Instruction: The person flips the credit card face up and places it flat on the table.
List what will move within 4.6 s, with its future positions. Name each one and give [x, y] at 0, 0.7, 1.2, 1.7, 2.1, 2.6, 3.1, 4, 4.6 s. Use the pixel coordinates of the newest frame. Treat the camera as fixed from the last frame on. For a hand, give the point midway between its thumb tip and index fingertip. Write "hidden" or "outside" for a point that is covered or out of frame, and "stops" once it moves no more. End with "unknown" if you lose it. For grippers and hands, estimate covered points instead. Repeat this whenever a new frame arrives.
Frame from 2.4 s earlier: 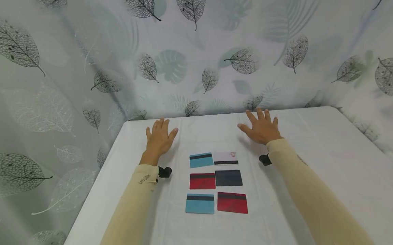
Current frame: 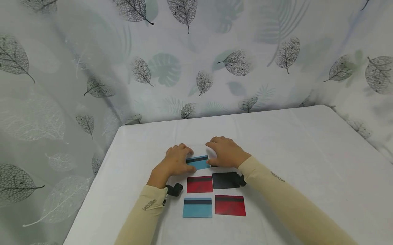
right hand: [208, 154] [206, 158] [205, 161] [204, 161] [203, 160] [205, 161] [204, 158] stops

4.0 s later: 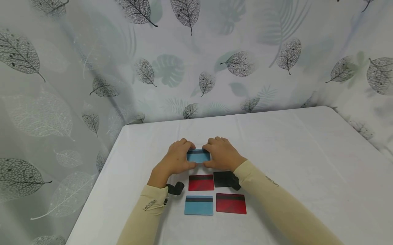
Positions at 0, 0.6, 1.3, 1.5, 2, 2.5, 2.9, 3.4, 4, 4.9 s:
left hand: [197, 156] [197, 155] [198, 154] [198, 154] [197, 151] [199, 151] [201, 152] [203, 151] [202, 150] [203, 153]

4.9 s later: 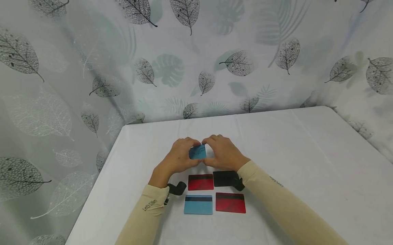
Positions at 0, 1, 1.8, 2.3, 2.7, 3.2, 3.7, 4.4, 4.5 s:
light blue card: [197, 152] [199, 155] [208, 154] stops
left hand: [202, 153] [198, 156] [203, 158] [215, 159] [216, 160] [216, 160] [215, 160] [216, 157] [216, 156]
right hand: [204, 152] [210, 153] [213, 154] [219, 155] [221, 155] stops

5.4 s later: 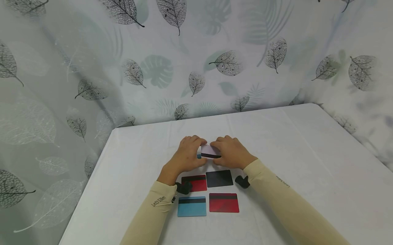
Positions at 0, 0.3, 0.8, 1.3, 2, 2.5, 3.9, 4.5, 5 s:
pale pink card: [211, 152] [210, 150] [210, 147] [208, 146] [209, 146] [210, 148] [213, 156] [213, 157] [214, 161]

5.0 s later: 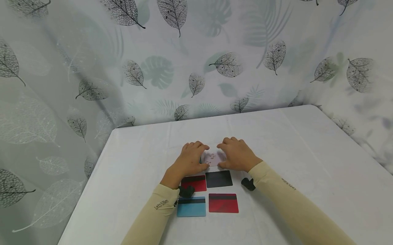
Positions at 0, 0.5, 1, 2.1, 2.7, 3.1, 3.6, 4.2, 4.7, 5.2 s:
red VIP card: [195, 183] [195, 183] [195, 183] [192, 179] [192, 179] [190, 179] [189, 177] [190, 175] [190, 172] [190, 171]
left hand: [210, 157] [207, 159] [199, 178] [192, 180] [192, 180] [191, 175] [190, 168] [192, 176] stops
right hand: [220, 156] [219, 157] [217, 159] [200, 179] [197, 179] [197, 179] [195, 178] stops

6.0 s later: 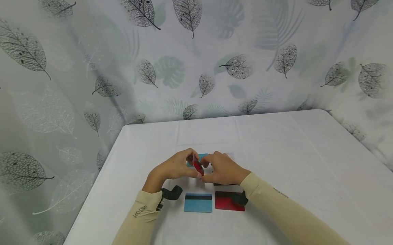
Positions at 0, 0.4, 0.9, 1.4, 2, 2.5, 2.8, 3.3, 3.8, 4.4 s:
red VIP card: [198, 167] [198, 167] [197, 166] [199, 167] [199, 167] [199, 170] [199, 172] [200, 175] hidden hidden
black card: [221, 184] [221, 184] [221, 184] [221, 184] [221, 184] [221, 184] [221, 184] [221, 184] [221, 184] [227, 177]
left hand: [201, 168] [201, 167] [201, 167] [202, 170] [200, 170] [199, 172] [199, 174] [206, 175] [218, 177] [219, 178]
right hand: [202, 173] [202, 172] [203, 163] [205, 167] [206, 168] [208, 170] [209, 170] [211, 169] [220, 164] [226, 170]

